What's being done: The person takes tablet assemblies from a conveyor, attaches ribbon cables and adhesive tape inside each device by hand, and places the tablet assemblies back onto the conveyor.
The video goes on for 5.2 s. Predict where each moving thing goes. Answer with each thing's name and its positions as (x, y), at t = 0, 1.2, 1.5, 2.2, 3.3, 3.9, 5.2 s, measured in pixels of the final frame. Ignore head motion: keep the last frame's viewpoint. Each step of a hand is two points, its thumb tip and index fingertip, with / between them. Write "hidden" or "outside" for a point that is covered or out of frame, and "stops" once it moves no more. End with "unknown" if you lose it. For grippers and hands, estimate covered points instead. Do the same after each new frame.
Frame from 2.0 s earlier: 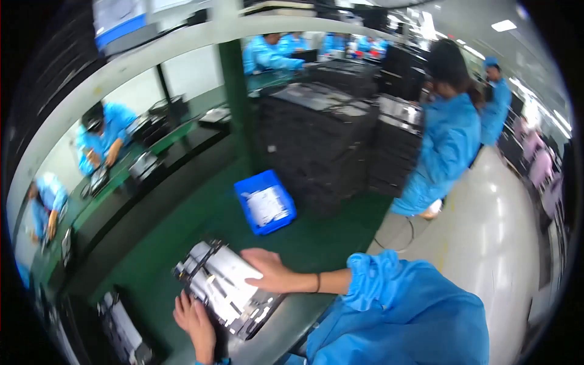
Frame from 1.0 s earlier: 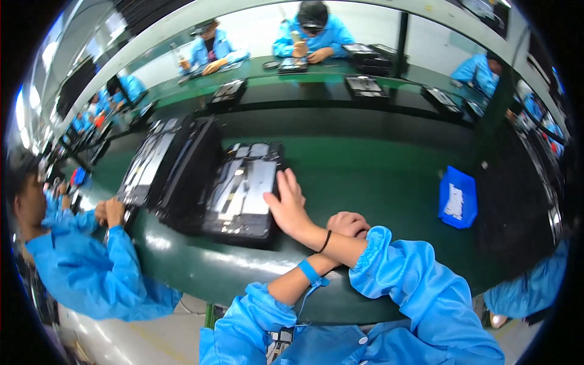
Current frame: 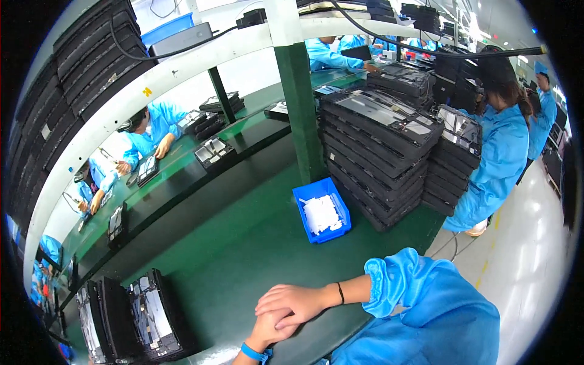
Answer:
left hand: (299, 321)/(297, 312) (287, 318)/(288, 313) (285, 319)/(287, 314) (299, 318)/(302, 309) stops

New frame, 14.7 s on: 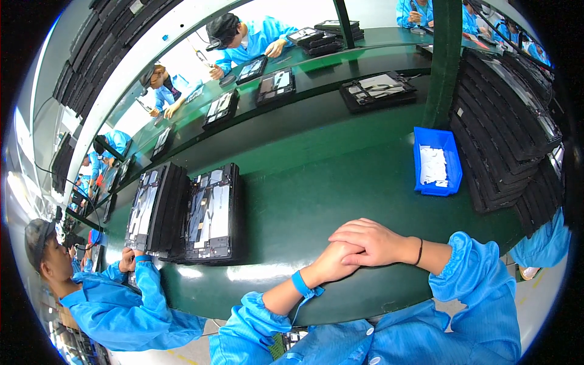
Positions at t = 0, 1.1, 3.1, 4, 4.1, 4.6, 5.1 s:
open tablet assembly with silver plate: (378, 90) (378, 90) (378, 90) (308, 102) (311, 102) (312, 119) (302, 131)
left hand: (364, 260)/(369, 255) (365, 259)/(370, 256) (363, 260)/(368, 255) (343, 201)/(347, 194) (346, 201)/(351, 194) (350, 204)/(354, 197) (347, 199)/(351, 194)

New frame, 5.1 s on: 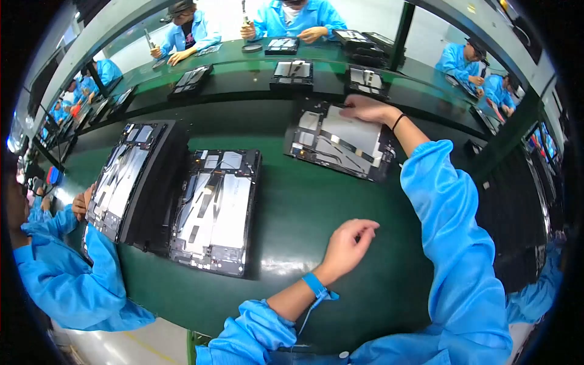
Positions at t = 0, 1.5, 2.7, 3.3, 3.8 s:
open tablet assembly with silver plate: (340, 140) (376, 259) (368, 259) stops
left hand: (371, 230)/(375, 225) (357, 307)/(337, 261) (371, 279)/(374, 274) (366, 266)/(365, 262) (359, 258)/(365, 235)
right hand: (339, 115)/(346, 113) (401, 270)/(408, 239) (446, 227)/(449, 225) (381, 315)/(374, 301) (386, 288)/(380, 269)

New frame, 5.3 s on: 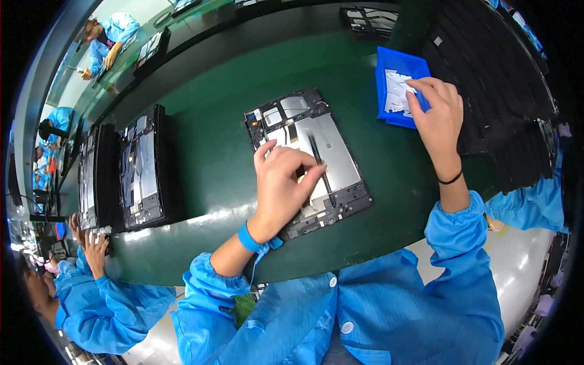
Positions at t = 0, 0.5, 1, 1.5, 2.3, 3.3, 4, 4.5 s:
open tablet assembly with silver plate: (308, 162) (308, 162) (308, 162) (308, 162) (308, 162) (305, 164) (186, 121) (143, 175)
left hand: (317, 171)/(315, 171) (317, 168)/(311, 168) (317, 168)/(310, 170) (316, 169)/(309, 170) (323, 183)/(310, 156) (284, 177)/(247, 156) (232, 145)/(234, 132) (258, 145)/(266, 144)
right hand: (408, 93)/(408, 88) (342, 203)/(338, 200) (341, 202)/(339, 200) (338, 203)/(337, 200) (339, 203)/(338, 199) (345, 166)/(351, 136) (197, 104)/(210, 77) (172, 144)/(167, 121)

